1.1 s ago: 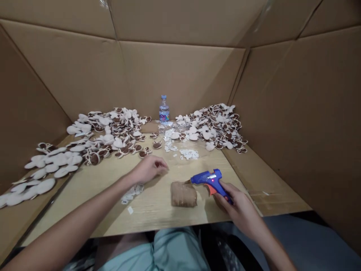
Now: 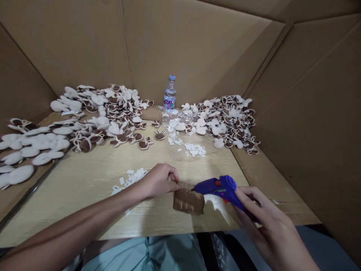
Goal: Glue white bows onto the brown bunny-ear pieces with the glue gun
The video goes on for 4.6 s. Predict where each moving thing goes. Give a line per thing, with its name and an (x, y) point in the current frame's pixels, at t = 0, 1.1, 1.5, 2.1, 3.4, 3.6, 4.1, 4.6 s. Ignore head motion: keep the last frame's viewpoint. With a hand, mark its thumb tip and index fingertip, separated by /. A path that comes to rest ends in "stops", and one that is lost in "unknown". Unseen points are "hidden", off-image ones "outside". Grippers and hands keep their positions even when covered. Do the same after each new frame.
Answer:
blue hot glue gun: (221, 188) (215, 187) (211, 181) (221, 185) (263, 234) outside outside outside
brown bunny-ear piece with white trim: (144, 143) (144, 143) (144, 143) (144, 143) outside outside hidden hidden
left hand: (178, 187)/(179, 185) (177, 188)/(178, 185) (177, 188)/(178, 185) (157, 151)/(152, 158) outside unknown
right hand: (240, 208)/(226, 187) (236, 201)/(217, 181) (231, 195)/(215, 177) (227, 200)/(220, 189) outside/(246, 225) outside/(245, 264) outside outside

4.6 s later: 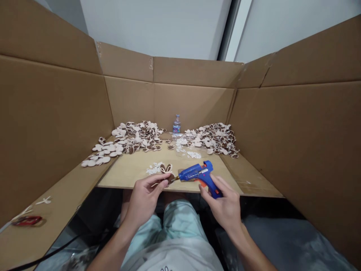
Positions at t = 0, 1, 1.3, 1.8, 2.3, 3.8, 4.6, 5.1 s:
blue hot glue gun: (200, 173) (204, 171) (204, 166) (208, 173) stops
brown bunny-ear piece with white trim: (168, 174) (166, 172) (162, 169) (140, 158) (137, 163) (177, 179) (179, 182) (179, 184)
left hand: (169, 181)/(172, 175) (168, 181)/(171, 175) (161, 177)/(167, 172) (142, 166)/(143, 162) (139, 167)/(142, 163) (178, 193)/(182, 186) (179, 195)/(181, 192) (181, 197)/(180, 193)
right hand: (202, 186)/(203, 177) (204, 184)/(205, 177) (205, 178)/(203, 174) (209, 179)/(211, 179) (161, 197)/(159, 186) (184, 195)/(188, 196) (185, 195)/(191, 196) (188, 190)/(185, 180)

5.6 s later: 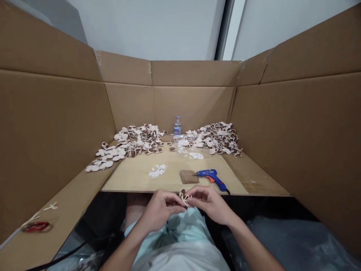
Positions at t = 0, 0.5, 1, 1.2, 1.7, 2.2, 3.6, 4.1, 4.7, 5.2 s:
blue hot glue gun: (210, 175) (210, 175) (210, 173) (212, 170) (213, 166) (199, 172) (204, 172) (211, 169) (202, 176) (207, 177)
brown bunny-ear piece with white trim: hidden hidden (161, 149) (159, 151) (167, 156) (168, 173) (168, 175) (152, 165) (142, 166) (140, 167)
left hand: (188, 212)/(188, 207) (158, 160)/(158, 159) (165, 150)/(162, 147) (163, 150)/(161, 147) (167, 154)/(162, 155) (168, 177)/(168, 175) (167, 180)/(168, 178) (153, 171)/(155, 168) (143, 170)/(144, 166) (141, 170)/(142, 166)
right hand: (188, 200)/(185, 198) (215, 177)/(218, 167) (218, 179)/(214, 177) (218, 179)/(214, 176) (212, 175)/(212, 175) (199, 182)/(201, 180) (204, 183)/(206, 181) (209, 177)/(212, 182) (195, 183)/(197, 181) (153, 178)/(154, 177)

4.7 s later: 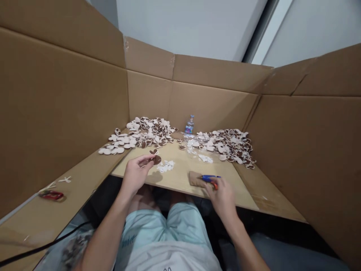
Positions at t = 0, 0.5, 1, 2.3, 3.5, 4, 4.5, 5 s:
brown bunny-ear piece with white trim: (155, 157) (154, 157) (151, 155) (171, 162) (174, 167) (172, 166) (169, 166) (179, 169)
small white bow: hidden hidden (161, 169) (176, 173) (178, 176) stops
left hand: (155, 161)/(156, 157) (154, 161)/(155, 157) (151, 159)/(152, 155) (172, 172)/(171, 165) (176, 177)/(173, 174) (174, 176)/(169, 171) (174, 177)/(166, 170) (177, 176)/(178, 172)
right hand: (203, 185)/(205, 183) (160, 171)/(161, 171) (160, 170)/(160, 170) (179, 174)/(185, 175) (181, 177)/(190, 181) (193, 173)/(195, 173) (210, 174)/(207, 174) (181, 178)/(187, 170)

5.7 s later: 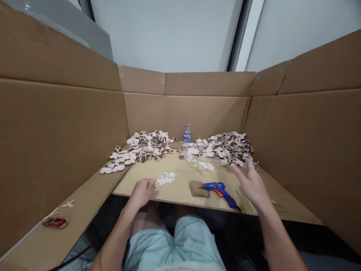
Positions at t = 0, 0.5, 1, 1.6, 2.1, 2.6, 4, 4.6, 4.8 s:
blue hot glue gun: (218, 188) (218, 186) (225, 178) (221, 175) (209, 184) (210, 184) (223, 186) (221, 190) (221, 190)
brown bunny-ear piece with white trim: hidden hidden hidden (173, 180) (180, 187) (180, 188) (160, 174) (154, 171) (151, 170)
left hand: (156, 180)/(157, 187) (167, 157)/(165, 153) unknown
right hand: (228, 166)/(230, 160) (226, 196)/(223, 193) (229, 187)/(226, 183) (219, 185)/(219, 183) (210, 195)/(209, 188) (213, 195)/(212, 191) (223, 191)/(227, 196) (178, 197)/(175, 193) (167, 182)/(166, 177)

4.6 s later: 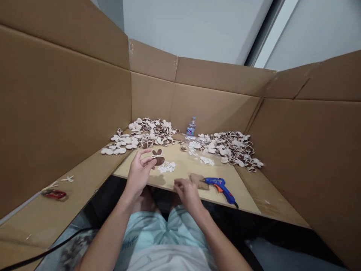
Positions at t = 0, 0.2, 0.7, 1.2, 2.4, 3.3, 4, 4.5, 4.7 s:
brown bunny-ear piece with white trim: (159, 157) (156, 156) (158, 158) (158, 156) (176, 166) (181, 171) (178, 171) (179, 170) (182, 172)
small white bow: hidden hidden hidden (166, 163) (188, 176) (185, 180) (183, 180) (181, 180) (184, 182)
left hand: (157, 159)/(151, 150) (155, 157)/(149, 151) (157, 159)/(152, 153) (157, 158)/(151, 154) (178, 173)/(179, 171) (185, 182)/(184, 179) (185, 182)/(177, 179) (183, 181)/(177, 178) (183, 181)/(180, 180)
right hand: (177, 185)/(175, 182) (167, 170)/(167, 166) (165, 168)/(167, 166) (166, 166)/(167, 163) (191, 183)/(193, 182) (189, 182)/(194, 181) (197, 187)/(202, 175) (228, 167)/(225, 155) (183, 200)/(179, 182)

